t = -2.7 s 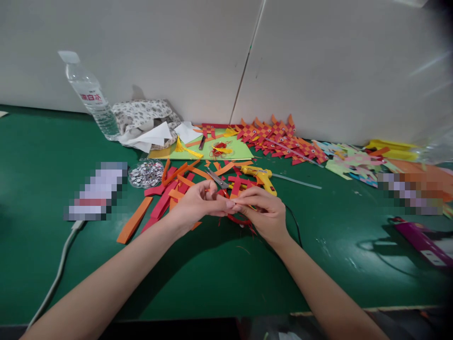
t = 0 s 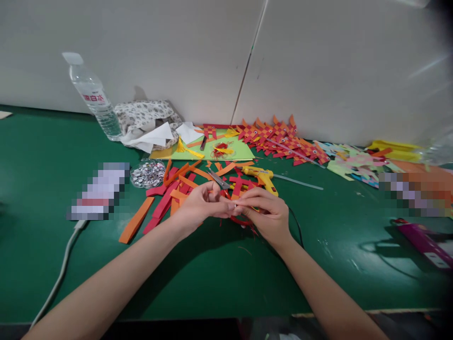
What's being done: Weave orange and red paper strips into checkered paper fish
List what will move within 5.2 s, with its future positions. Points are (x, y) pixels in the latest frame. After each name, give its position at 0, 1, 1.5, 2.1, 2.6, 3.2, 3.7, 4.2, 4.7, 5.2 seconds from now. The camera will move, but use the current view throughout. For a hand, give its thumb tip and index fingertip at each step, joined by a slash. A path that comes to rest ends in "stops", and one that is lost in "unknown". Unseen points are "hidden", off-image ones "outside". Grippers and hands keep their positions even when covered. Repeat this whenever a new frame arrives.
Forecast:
woven red and orange paper fish: (241, 188) (241, 188) (241, 188) (241, 188) (241, 188) (241, 188) (241, 188) (241, 188) (252, 199) (243, 192)
small googly eye: (236, 206) (236, 203) (233, 203) (230, 206) (230, 209) (231, 206) (242, 198) hidden hidden hidden
left hand: (237, 205)/(216, 199) (235, 202)/(215, 196) (235, 202)/(222, 194) (232, 204)/(214, 194) (232, 208)/(218, 196) (233, 204)/(216, 197) (229, 201)/(213, 194) (215, 196)/(218, 197) (238, 205)/(235, 208) (236, 191)/(233, 192)
right hand: (236, 207)/(234, 204) (238, 204)/(235, 201) (239, 204)/(231, 200) (238, 207)/(229, 206) (236, 210)/(230, 207) (237, 208)/(231, 205) (243, 199)/(241, 197) (247, 188)/(246, 190) (243, 189)/(240, 189) (246, 193)/(241, 191)

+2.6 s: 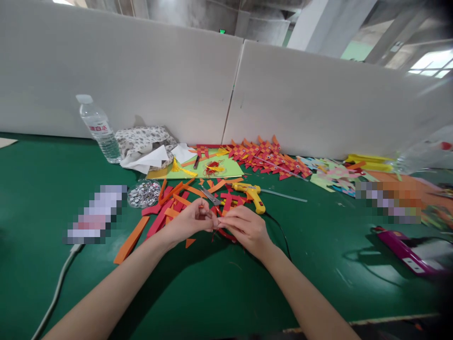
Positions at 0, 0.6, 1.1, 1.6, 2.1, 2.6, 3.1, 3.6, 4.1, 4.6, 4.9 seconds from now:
woven red and orange paper fish: (232, 203) (232, 203) (232, 203) (232, 203) (235, 213) (225, 208) (224, 208) (225, 209) (226, 210) (223, 214) (220, 215)
small googly eye: (218, 223) (218, 221) (227, 213) hidden hidden hidden (223, 210) (223, 210) hidden hidden hidden
left hand: (219, 222)/(207, 211) (220, 219)/(205, 213) (216, 216)/(202, 210) (205, 211)/(208, 212) (226, 219)/(224, 222) (222, 206)/(221, 207) (223, 206)/(226, 212) (223, 207)/(227, 212) (227, 217)/(226, 215) (223, 214)/(222, 211) (221, 208)/(221, 208)
right hand: (224, 224)/(218, 222) (224, 222)/(218, 220) (229, 213)/(227, 212) (233, 203)/(232, 205) (230, 204)/(228, 204) (231, 208)/(227, 206) (226, 214)/(223, 212) (226, 213)/(223, 211) (227, 214)/(222, 212) (226, 216)/(218, 207) (227, 220)/(218, 204)

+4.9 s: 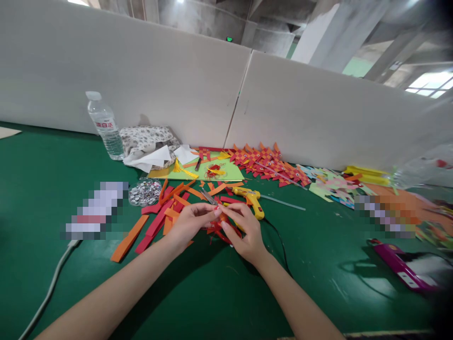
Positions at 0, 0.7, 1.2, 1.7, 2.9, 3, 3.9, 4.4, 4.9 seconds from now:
woven red and orange paper fish: (221, 218) (227, 219) (198, 166) (193, 167) stops
orange paper strip: hidden hidden hidden hidden (167, 171) (164, 170) (186, 188) stops
left hand: (222, 211)/(221, 212) (218, 210)/(215, 213) (191, 158)/(192, 160) (192, 188)/(190, 185) (173, 190)/(162, 192) (171, 191)/(160, 193) (183, 208)/(179, 187) (184, 210)/(183, 193) (183, 209)/(185, 191)
right hand: (226, 224)/(219, 207) (239, 208)/(241, 196) (230, 217)/(230, 203) (226, 213)/(227, 207) (164, 226)/(161, 220) (162, 227)/(158, 226) (220, 194)/(224, 189) (218, 194)/(216, 192) (221, 193)/(227, 190)

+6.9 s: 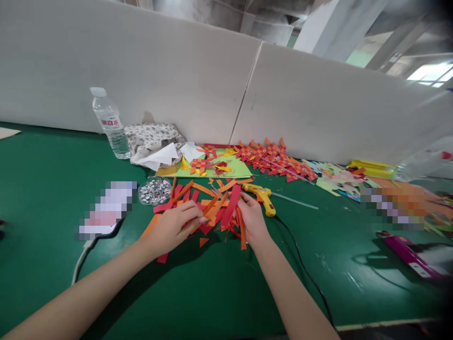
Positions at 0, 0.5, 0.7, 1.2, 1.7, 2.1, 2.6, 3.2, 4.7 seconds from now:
orange paper strip: (210, 205) (216, 208) (212, 208) (228, 203) (221, 206) (212, 196) (200, 188) (194, 186) (204, 195)
red paper strip: (231, 206) (230, 208) (223, 210) (212, 221) (212, 228) (215, 234) (215, 213) (215, 210) (207, 214)
orange paper strip: (242, 229) (238, 232) (234, 235) (235, 243) (235, 246) (236, 248) (234, 239) (239, 235) hidden
left hand: (202, 218)/(201, 226) (202, 217)/(199, 226) (202, 215)/(199, 224) (204, 210)/(199, 209) (208, 219)/(207, 205) (204, 215)/(204, 212) (201, 205)/(196, 206) (200, 205)/(194, 207) (202, 215)/(197, 200)
right hand: (233, 193)/(232, 193) (231, 193)/(226, 191) (225, 198)/(218, 196) (213, 212)/(212, 210) (209, 218)/(207, 214) (206, 219)/(208, 219) (214, 207)/(215, 204) (227, 195)/(228, 197) (212, 213)/(208, 214)

